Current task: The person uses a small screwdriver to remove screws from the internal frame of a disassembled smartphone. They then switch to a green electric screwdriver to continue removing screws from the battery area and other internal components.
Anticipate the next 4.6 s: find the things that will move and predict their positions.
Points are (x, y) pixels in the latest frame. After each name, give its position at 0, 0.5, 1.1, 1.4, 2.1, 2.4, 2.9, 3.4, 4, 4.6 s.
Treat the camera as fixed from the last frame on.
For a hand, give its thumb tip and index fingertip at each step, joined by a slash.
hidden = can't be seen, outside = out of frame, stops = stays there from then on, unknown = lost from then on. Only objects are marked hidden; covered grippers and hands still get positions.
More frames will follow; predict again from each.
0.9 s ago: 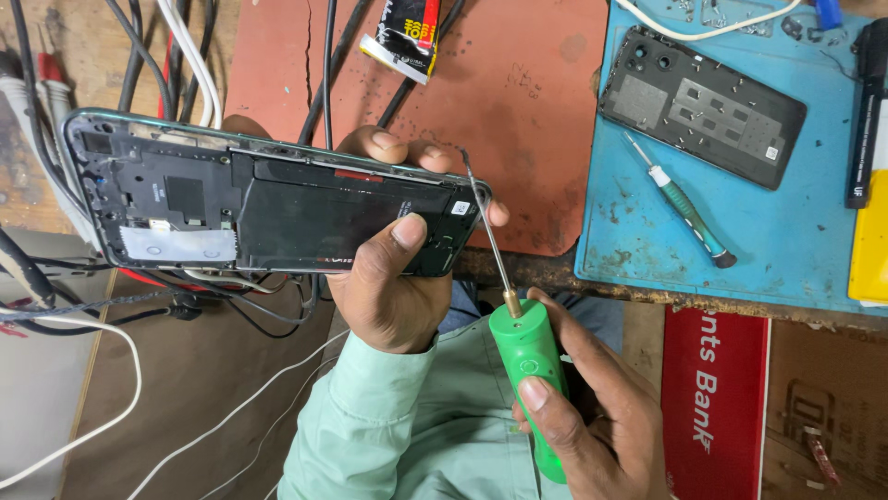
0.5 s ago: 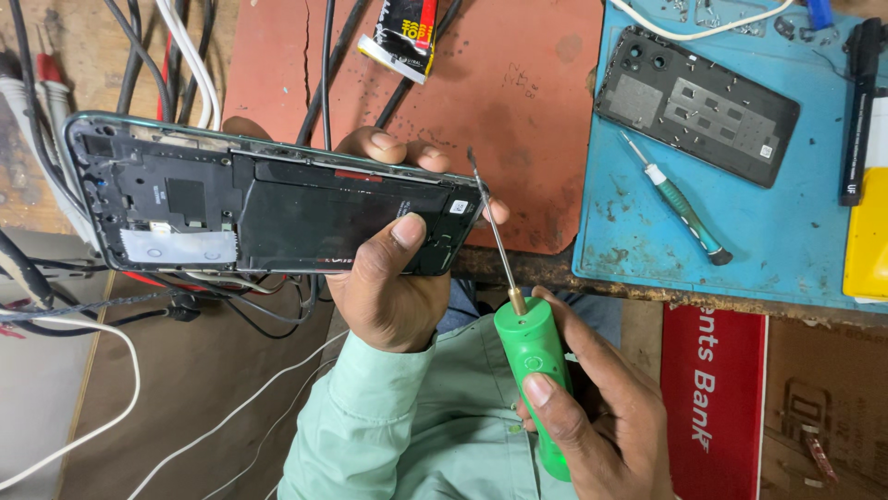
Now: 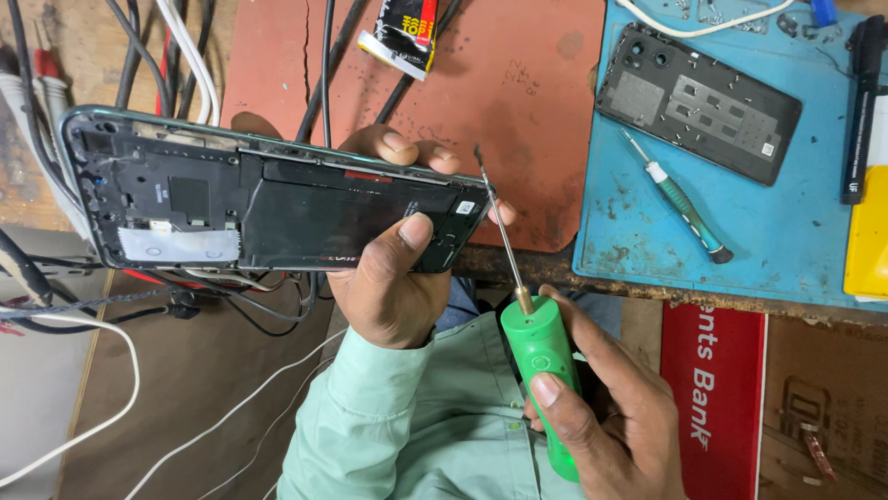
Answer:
opened smartphone with exposed battery: (277, 196) (278, 193) (274, 196) (271, 197) (284, 172) (281, 174) (287, 174) (284, 179) (286, 178) (296, 163)
left hand: (419, 229)/(394, 169) (420, 229)/(393, 171) (420, 231)/(403, 162) (417, 231)/(390, 172) (374, 230)/(354, 141) (368, 229)/(359, 149) (371, 226)/(364, 149) (379, 233)/(341, 130) (379, 232)/(354, 139) (386, 229)/(378, 141)
right hand: (541, 378)/(551, 297) (543, 376)/(553, 291) (533, 373)/(547, 287) (535, 374)/(546, 288) (547, 383)/(564, 306) (537, 390)/(553, 312) (539, 383)/(550, 307) (543, 383)/(555, 308) (544, 383)/(557, 311) (551, 389)/(566, 311)

